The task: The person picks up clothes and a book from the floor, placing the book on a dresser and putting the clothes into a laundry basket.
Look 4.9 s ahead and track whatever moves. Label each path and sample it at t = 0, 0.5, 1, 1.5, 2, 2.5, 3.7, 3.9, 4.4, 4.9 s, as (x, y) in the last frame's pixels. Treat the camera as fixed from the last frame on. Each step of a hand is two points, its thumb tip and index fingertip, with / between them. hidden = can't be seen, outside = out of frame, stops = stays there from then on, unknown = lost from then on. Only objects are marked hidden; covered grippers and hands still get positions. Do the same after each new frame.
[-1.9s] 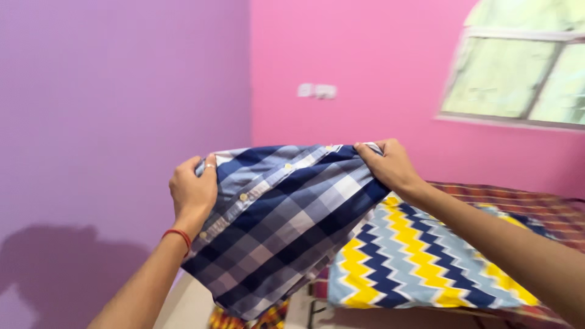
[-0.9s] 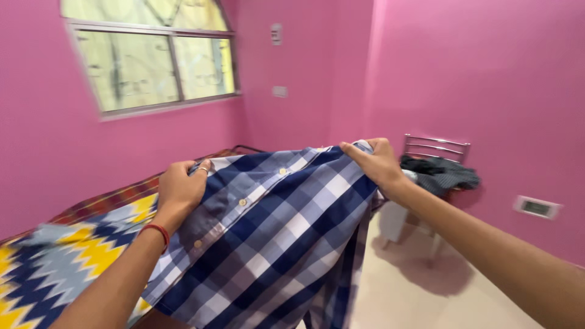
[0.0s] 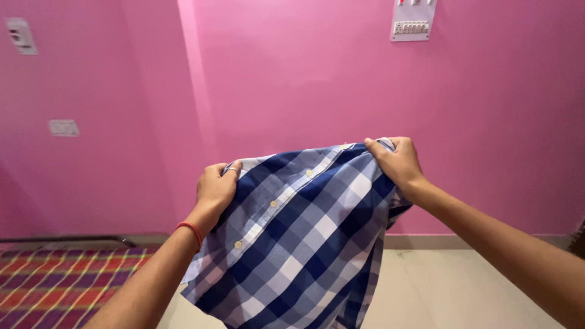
blue and white checked shirt: (297, 233) (329, 175) (301, 135) (316, 186) (329, 193) (329, 193) hidden hidden hidden hidden
left hand: (238, 160)/(234, 183) (269, 128)/(270, 140) (255, 112)/(263, 118) (293, 168)/(293, 171) (281, 157)/(284, 163) (242, 166)/(247, 168) outside unknown
right hand: (367, 140)/(368, 157) (372, 106)/(376, 123) (331, 82)/(328, 89) (332, 162)/(338, 163) (331, 154)/(332, 159) (292, 146)/(296, 149) outside outside unknown

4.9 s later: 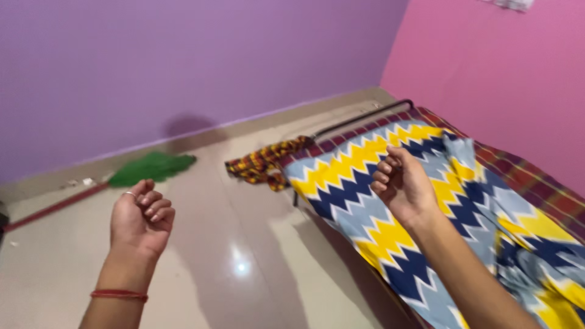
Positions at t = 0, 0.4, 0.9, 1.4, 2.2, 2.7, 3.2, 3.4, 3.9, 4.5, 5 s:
yellow and red plaid shirt: (265, 163) (265, 163) (265, 163) (265, 163) (265, 163) (265, 163) (265, 163) (281, 156) (282, 161) (279, 111) (299, 56)
left hand: (144, 187)/(147, 191) (163, 132)/(165, 134) (167, 116)/(171, 118) (200, 114)/(202, 115) (235, 107)/(237, 111) (246, 131)/(249, 135) (268, 157)/(258, 155) (269, 157)/(255, 157) (271, 167)/(271, 170) (273, 108)/(275, 115) (308, 53)/(306, 64)
right hand: (394, 151)/(401, 167) (330, 107)/(337, 121) (304, 96)/(305, 103) (290, 98)/(291, 104) (292, 114)/(288, 121) (296, 139)/(294, 146) (291, 173)/(301, 175) (289, 177)/(302, 181) (287, 175)/(288, 178) (312, 138)/(309, 137) (361, 86)/(358, 80)

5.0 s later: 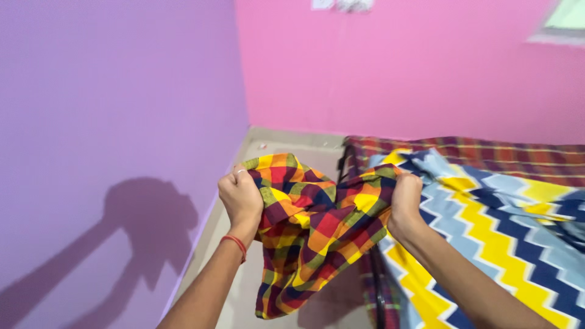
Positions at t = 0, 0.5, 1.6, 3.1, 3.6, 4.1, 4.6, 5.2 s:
yellow and red plaid shirt: (315, 224) (483, 226) outside hidden hidden hidden hidden hidden
left hand: (239, 167)/(246, 189) (429, 121)/(421, 144) unknown
right hand: (394, 179)/(379, 171) outside unknown

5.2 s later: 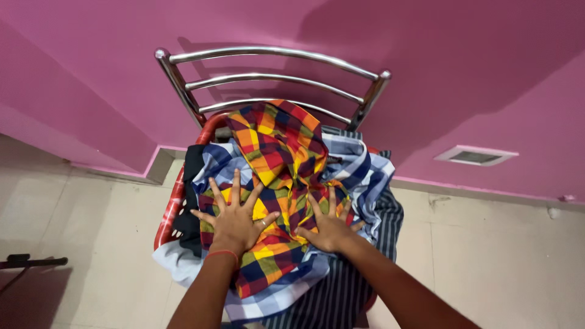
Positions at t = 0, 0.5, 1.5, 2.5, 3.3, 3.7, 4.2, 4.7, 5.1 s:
yellow and red plaid shirt: (276, 192) (273, 191) (249, 164) stops
pale blue-grey garment: (178, 262) (178, 262) (178, 262) (178, 262) (163, 247) (189, 264) (182, 269) (130, 251) (158, 231)
left hand: (279, 216)/(260, 186) (276, 217)/(256, 190) (118, 239)/(140, 221) (186, 197)/(177, 197) (214, 256)/(165, 266) (177, 245)/(166, 240) (165, 179)/(166, 180) (132, 147)/(132, 151) (151, 156)/(144, 171)
right hand: (295, 234)/(311, 197) (292, 236)/(307, 201) (300, 195)/(293, 194) (319, 204)/(314, 193) (311, 204)/(307, 202) (300, 202)/(299, 195) (179, 291)/(182, 247) (199, 138)/(202, 125) (195, 192)/(216, 158)

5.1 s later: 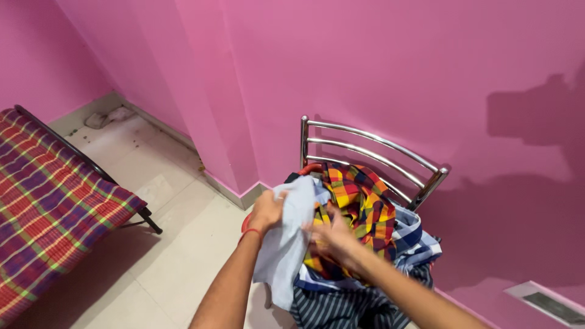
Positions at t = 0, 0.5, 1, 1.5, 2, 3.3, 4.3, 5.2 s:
blue and white checked shirt: (413, 239) (413, 239) (413, 239) (413, 239) (413, 239) (333, 179) (356, 23) (359, 171)
yellow and red plaid shirt: (355, 218) (355, 218) (358, 218) (357, 175) (296, 165) (207, 251) (215, 228) (288, 187)
pale blue-grey garment: (288, 238) (320, 240) (321, 254) (244, 248) stops
left hand: (285, 192)/(274, 198) (275, 216)/(264, 220) (297, 247)/(301, 233) (313, 145)/(325, 157) (243, 90)/(270, 91) (286, 95)/(201, 72) outside (276, 16)/(247, 6)
right hand: (308, 226)/(325, 211) (351, 194)/(349, 198) (350, 237)/(362, 205) (383, 139)/(376, 130) (356, 149)/(349, 129) outside/(322, 19) (360, 84)/outside (373, 207)/(371, 194)

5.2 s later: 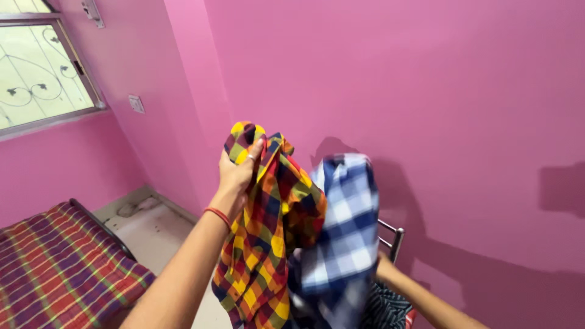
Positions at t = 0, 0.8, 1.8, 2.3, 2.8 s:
blue and white checked shirt: (340, 233) (339, 270) stops
yellow and red plaid shirt: (263, 224) (302, 279) (298, 291) (292, 295) (292, 295)
left hand: (261, 140)/(247, 134) (289, 283)/(275, 255) (299, 325)/(287, 301) (256, 323)/(257, 318) outside
right hand: (357, 265)/(355, 254) (330, 245)/(334, 226) outside/(325, 315) (338, 302)/(340, 300) (235, 254)/(239, 264)

